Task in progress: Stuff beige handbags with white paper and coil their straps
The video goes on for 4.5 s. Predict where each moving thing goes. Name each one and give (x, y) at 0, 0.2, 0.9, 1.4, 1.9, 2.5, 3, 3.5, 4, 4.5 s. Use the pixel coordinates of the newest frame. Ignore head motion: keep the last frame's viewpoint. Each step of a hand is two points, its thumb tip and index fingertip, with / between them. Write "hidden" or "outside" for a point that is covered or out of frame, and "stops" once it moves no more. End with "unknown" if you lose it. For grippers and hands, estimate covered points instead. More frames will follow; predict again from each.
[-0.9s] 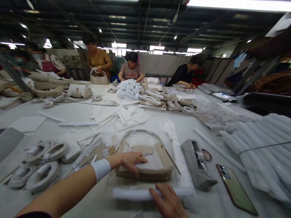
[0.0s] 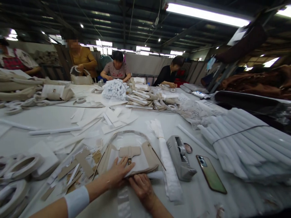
clear plastic strip: hidden (148, 200) (148, 200) (148, 200) (148, 200) (148, 200) hidden hidden hidden (148, 140)
left hand: (122, 182)/(134, 163) (121, 181)/(133, 164) (125, 179)/(138, 165) (126, 177)/(138, 165) (126, 174)/(138, 166) (128, 173)/(138, 165) (130, 182)/(137, 165) (137, 179)/(138, 158) stops
right hand: (135, 182)/(129, 179) (149, 181)/(142, 176) (148, 177)/(144, 174) (148, 177)/(144, 175) (142, 180)/(141, 166) (146, 168)/(137, 163) (134, 178)/(131, 160) (139, 163)/(133, 158) (137, 134)/(138, 134) (142, 130)/(142, 130)

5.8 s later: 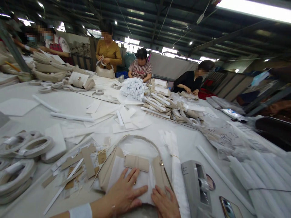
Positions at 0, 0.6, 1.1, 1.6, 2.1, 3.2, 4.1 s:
clear plastic strip: (153, 185) (148, 196) (147, 203) (148, 203) (146, 205) (144, 208) (143, 205)
left hand: (139, 203)/(147, 186) (139, 202)/(147, 185) (145, 207)/(153, 190) (145, 207)/(154, 195) (143, 206)/(151, 201) (150, 203)/(153, 197) (149, 204)/(153, 199)
right hand: (159, 202)/(151, 196) (158, 214)/(148, 204) (157, 214)/(149, 206) (159, 182)/(155, 170) (151, 188)/(148, 177) (152, 203)/(148, 183) (148, 202)/(149, 182)

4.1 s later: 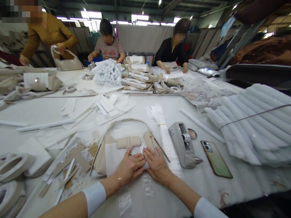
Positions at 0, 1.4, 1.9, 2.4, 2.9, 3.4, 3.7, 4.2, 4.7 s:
clear plastic strip: (146, 171) (145, 175) (144, 159) (145, 158) (145, 156) (145, 157) stops
piece of clear tape: hidden hidden hidden hidden hidden hidden hidden (197, 157) (203, 160)
left hand: (145, 168)/(148, 163) (142, 173)/(148, 167) (141, 167)/(144, 165) (141, 169)/(147, 163) (141, 170)/(149, 163) (142, 170)/(146, 164) (141, 171)/(147, 165) (137, 170)/(148, 167) (137, 169)/(148, 166)
right hand: (145, 167)/(143, 153) (153, 180)/(144, 183) (148, 159)/(145, 161) (146, 153)/(147, 157) (148, 152)/(149, 157) (157, 157)/(149, 148) (153, 165)/(145, 153) (202, 154)/(196, 158) (208, 164)/(204, 166)

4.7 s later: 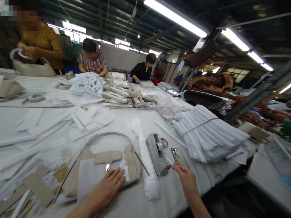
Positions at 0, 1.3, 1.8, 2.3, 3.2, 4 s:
beige handbag: (107, 170) (105, 167) (106, 166) stops
clear plastic strip: (125, 169) (123, 166) (123, 167) (123, 168) (121, 164) (122, 161)
piece of clear tape: (170, 162) (127, 162) (118, 160) (116, 163) (120, 157) hidden
left hand: (114, 183)/(125, 177) (119, 185)/(125, 173) (119, 183)/(125, 172) (119, 181)/(125, 171) (119, 183)/(125, 172) (107, 185)/(116, 174)
right hand: (173, 164)/(171, 167) (129, 164)/(131, 166) (123, 160)/(124, 163) (120, 163)/(123, 163) (123, 151)/(121, 154) (121, 170)/(117, 160)

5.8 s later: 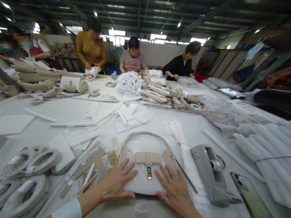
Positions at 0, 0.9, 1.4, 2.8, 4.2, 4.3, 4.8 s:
beige handbag: (148, 171) (142, 169) (142, 170) (147, 173) (148, 173) (148, 174) (145, 173)
clear plastic strip: (141, 209) (128, 164) (123, 147) (130, 167) (126, 216) outside (125, 201)
left hand: (134, 196)/(139, 170) (131, 195)/(136, 170) (131, 196)/(136, 171) (122, 198)/(135, 173) (120, 194)/(135, 174) (120, 195)/(134, 175) (122, 195)/(134, 170)

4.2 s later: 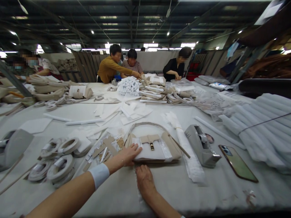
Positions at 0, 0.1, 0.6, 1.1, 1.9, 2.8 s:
clear plastic strip: (138, 176) (137, 183) (137, 165) (134, 138) (132, 138) (136, 168)
left hand: (131, 164)/(142, 149) (132, 165)/(141, 151) (133, 166)/(140, 148) (137, 164)/(141, 148) (133, 168)/(140, 150) (137, 165)/(140, 147)
right hand: (141, 173)/(137, 175) (140, 172)/(138, 175) (140, 146)/(137, 148) (138, 131)/(137, 132) (132, 123)/(135, 127) (141, 156)/(136, 156)

